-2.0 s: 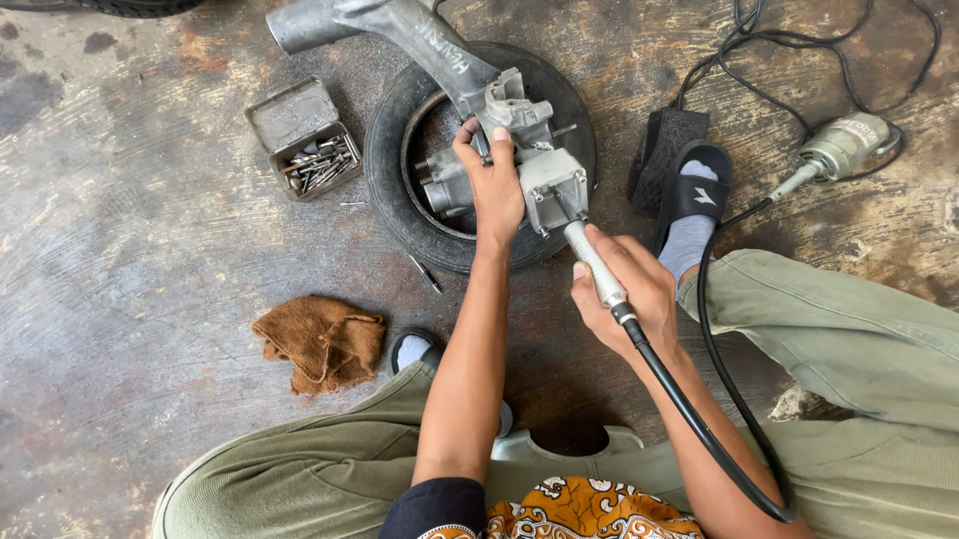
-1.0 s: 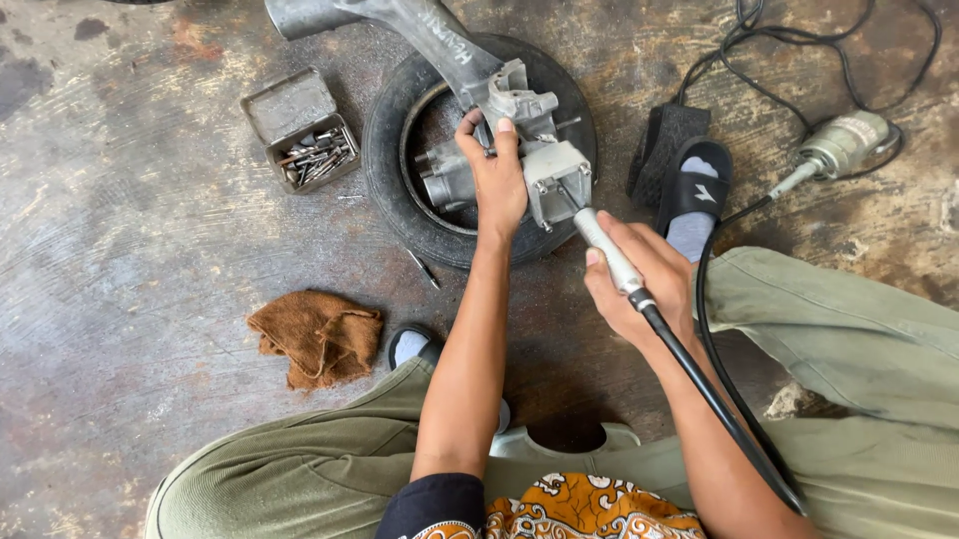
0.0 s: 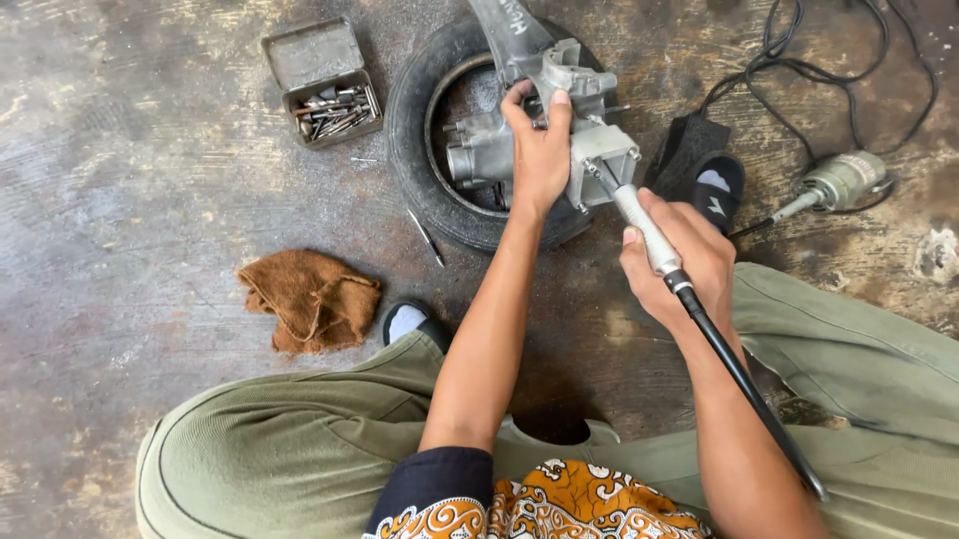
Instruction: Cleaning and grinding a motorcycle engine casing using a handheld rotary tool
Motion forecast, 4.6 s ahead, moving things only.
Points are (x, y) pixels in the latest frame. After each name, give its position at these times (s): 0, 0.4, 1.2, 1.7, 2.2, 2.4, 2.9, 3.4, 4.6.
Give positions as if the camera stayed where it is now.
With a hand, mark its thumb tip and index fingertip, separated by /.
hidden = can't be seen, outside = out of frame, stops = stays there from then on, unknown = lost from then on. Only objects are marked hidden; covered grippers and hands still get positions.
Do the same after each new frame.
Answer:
gray metal engine casing: (551, 105) (549, 102) (549, 91) (544, 85) stops
silver rotary tool handpiece with black flexible shaft: (646, 229) (638, 245) (625, 256) (620, 256) (629, 252) (633, 250) (638, 255) (635, 254) (626, 251)
right hand: (633, 236)/(645, 196) (626, 253)/(638, 212) (609, 264)/(622, 221) (600, 265)/(615, 223) (612, 260)/(627, 218) (617, 256)/(630, 218) (623, 257)/(636, 218) (621, 259)/(633, 220) (613, 256)/(626, 216)

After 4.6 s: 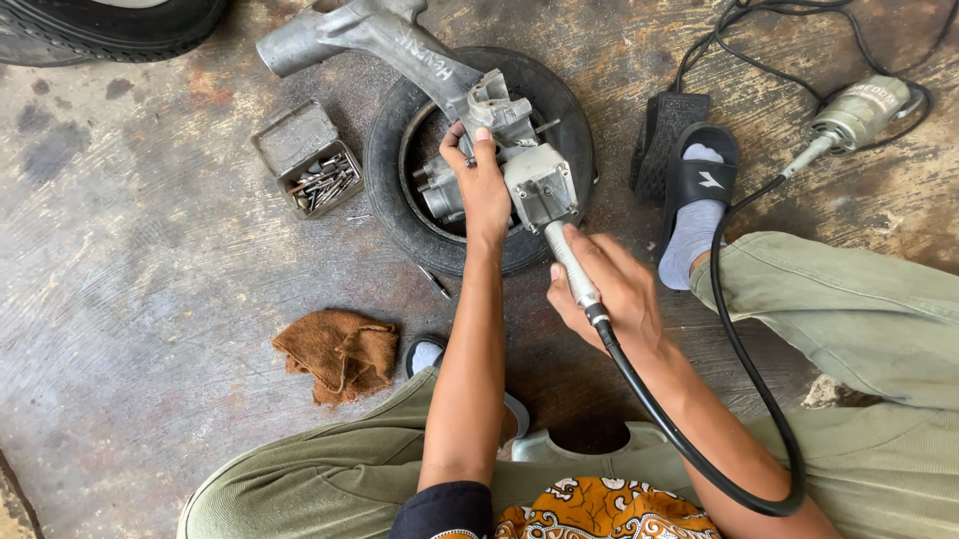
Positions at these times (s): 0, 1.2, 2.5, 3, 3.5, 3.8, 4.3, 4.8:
gray metal engine casing: (484, 117) (479, 112) (442, 119) (442, 118) (446, 118) stops
silver rotary tool handpiece with black flexible shaft: (571, 264) (561, 265) (603, 292) (602, 292) (605, 283) stops
left hand: (482, 124)/(462, 118) (472, 120)/(454, 116) (415, 116)/(425, 115) (416, 117)/(425, 115) (420, 116)/(427, 115) stops
right hand: (559, 271)/(563, 230) (547, 273)/(558, 233) (581, 292)/(598, 247) (579, 292)/(597, 247) (584, 286)/(600, 240) stops

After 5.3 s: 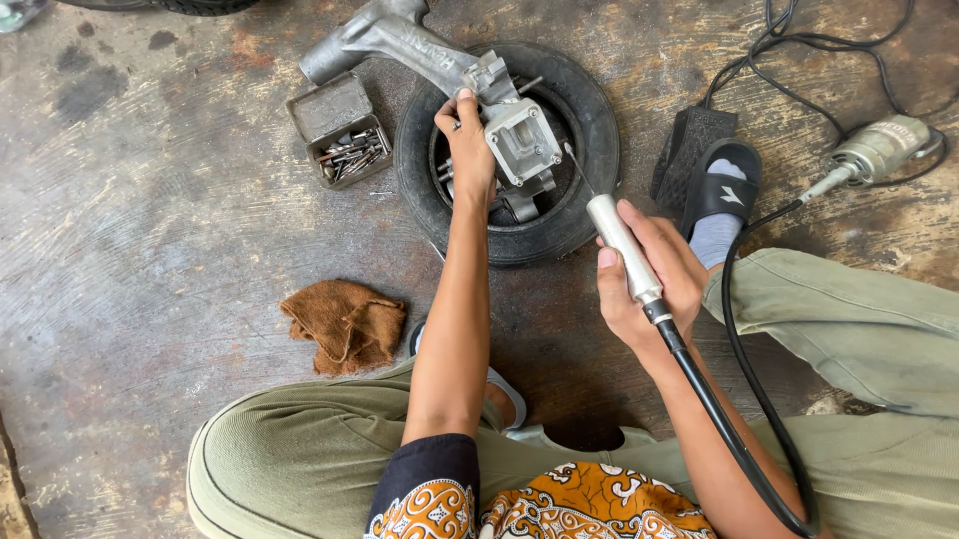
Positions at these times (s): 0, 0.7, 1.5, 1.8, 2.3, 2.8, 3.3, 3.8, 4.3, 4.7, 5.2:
gray metal engine casing: (482, 102) (483, 101) (496, 101) (504, 102) (507, 104) (505, 104) (506, 107) (503, 107) (482, 98) (463, 116) (476, 147)
silver rotary tool handpiece with black flexible shaft: (625, 247) (623, 249) (593, 260) (605, 256) (613, 258) (624, 254) (616, 252) (616, 249) (651, 260) (681, 243) (659, 233)
left hand: (460, 96)/(462, 99) (461, 96)/(465, 99) (477, 97)/(476, 100) (490, 100)/(485, 100) (497, 104)/(489, 102) (498, 106)/(489, 104) (504, 97)/(487, 102) (501, 96)/(487, 103) (467, 79)/(458, 91) (428, 97)/(430, 119) (445, 161)/(458, 154)
right hand: (601, 248)/(626, 205) (600, 251)/(624, 206) (574, 267)/(592, 220) (588, 263)/(606, 218) (597, 266)/(613, 221) (604, 256)/(624, 215) (600, 254)/(612, 214) (600, 251)/(612, 211) (632, 260)/(649, 213) (668, 238)/(681, 193) (649, 226)/(661, 186)

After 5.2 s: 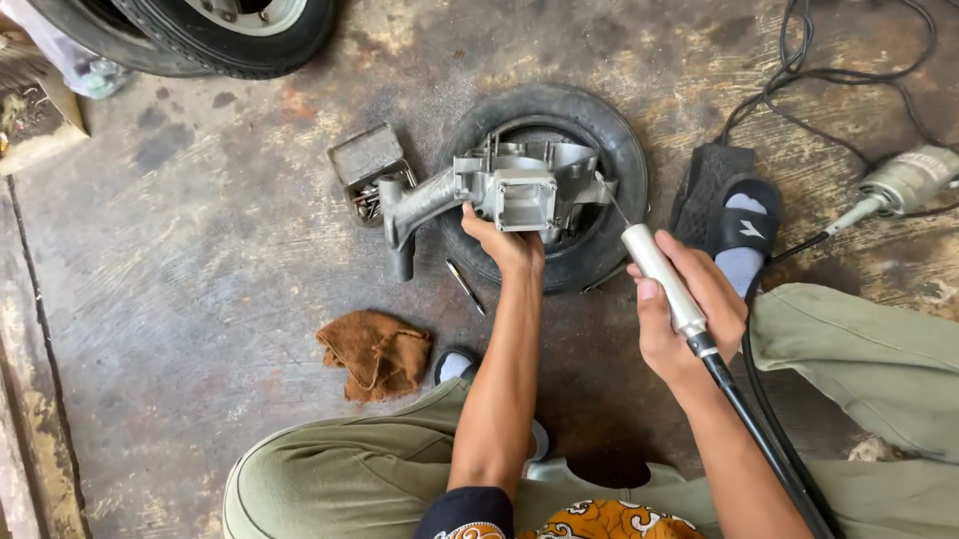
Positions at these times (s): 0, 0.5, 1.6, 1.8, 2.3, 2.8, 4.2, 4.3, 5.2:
gray metal engine casing: (491, 186) (498, 189) (504, 188) (501, 186) (494, 165) (492, 166) stops
silver rotary tool handpiece with black flexible shaft: (664, 279) (651, 272) (650, 282) (646, 281) (701, 277) (693, 277) (693, 266) (694, 264) (663, 267)
left hand: (461, 200)/(475, 192) (468, 215)/(488, 197) (477, 180)/(485, 206) (485, 172)/(487, 207) (467, 144)/(481, 175) (470, 135)/(481, 169) (513, 237)/(516, 247) (509, 251)/(497, 239) (534, 246)/(539, 246)
right hand: (653, 272)/(664, 232) (642, 267)/(652, 232) (637, 278)/(647, 240) (634, 278)/(643, 243) (693, 272)/(698, 235) (686, 271)/(691, 235) (690, 265)/(689, 235) (692, 261)/(689, 231) (653, 268)/(664, 232)

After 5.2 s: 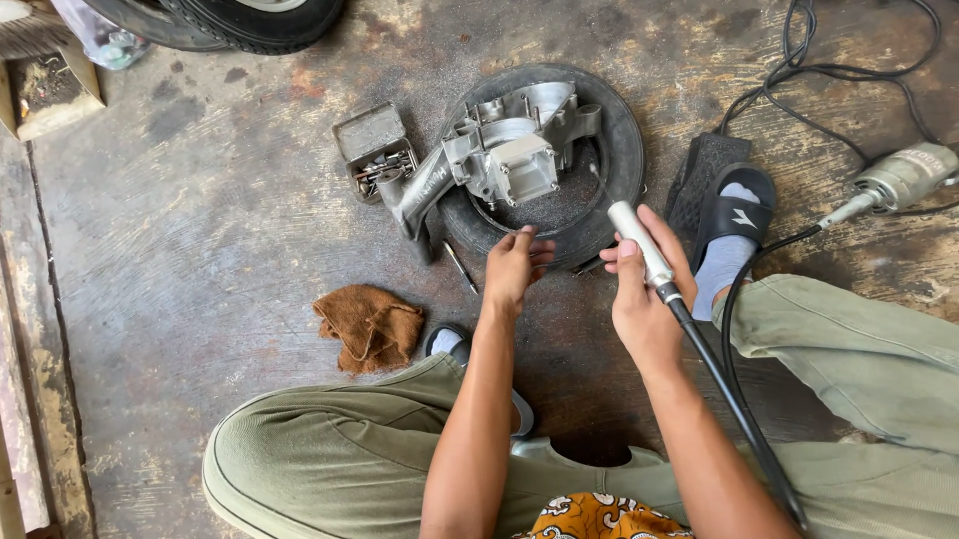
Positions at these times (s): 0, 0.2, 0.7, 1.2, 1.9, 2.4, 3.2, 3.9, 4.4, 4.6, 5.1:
silver rotary tool handpiece with black flexible shaft: (640, 244) (638, 246) (626, 244) (651, 228) (650, 232) (615, 232) (465, 148) (466, 221) (468, 223) (472, 223) (468, 169)
left hand: (528, 229)/(534, 231) (547, 228)/(558, 231) (540, 224)/(551, 223) (563, 225)/(570, 216) (585, 215)/(608, 218) (622, 228)/(623, 212) (468, 150)/(463, 122) (469, 234)/(470, 214) (472, 235)/(469, 212) (475, 235)/(474, 214) (478, 177)/(463, 157)
right hand: (630, 244)/(643, 210) (626, 242)/(643, 210) (619, 240)/(627, 219) (665, 223)/(651, 214) (649, 231)/(652, 210) (597, 250)/(624, 205) (506, 324)/(519, 286) (526, 309)/(535, 289) (532, 307)/(539, 287) (534, 303)/(539, 285) (493, 267)/(485, 266)

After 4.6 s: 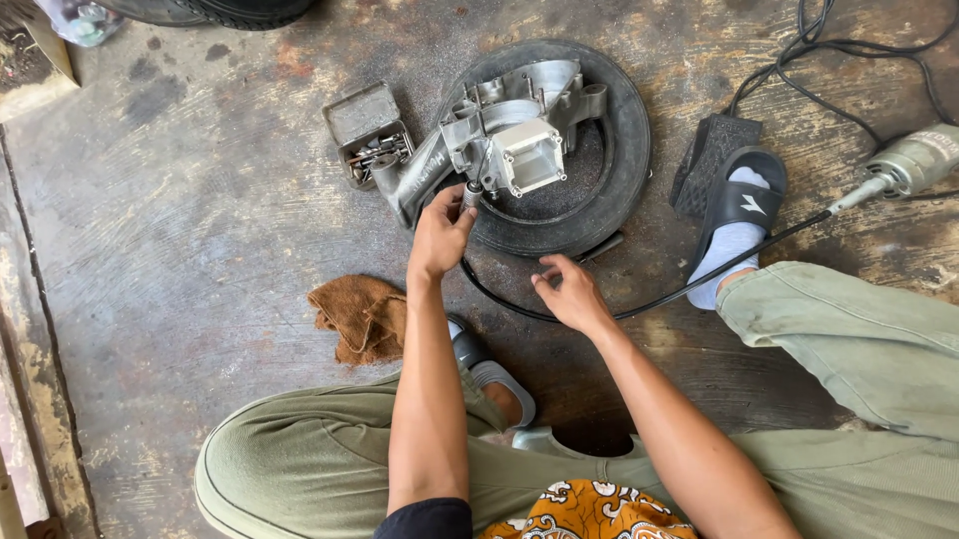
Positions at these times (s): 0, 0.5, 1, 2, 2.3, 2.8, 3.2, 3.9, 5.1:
silver rotary tool handpiece with black flexible shaft: (470, 202) (466, 146) (484, 101) (536, 236) (629, 280) (616, 247) (644, 256) (617, 219) (598, 215)
left hand: (474, 215)/(473, 193) (476, 155)/(461, 133) (491, 101)/(475, 77) (517, 209)/(520, 214) (614, 254)/(614, 266) (597, 221)/(608, 246) (627, 226)/(629, 253) (572, 186)/(595, 226) (578, 194)/(602, 219)
right hand: (535, 284)/(540, 265) (493, 249)/(485, 247) (481, 226)/(488, 245) (545, 288)/(599, 204) (614, 298)/(634, 250) (606, 256)/(616, 220) (608, 286)/(665, 241) (623, 228)/(621, 168) (576, 221)/(574, 188)

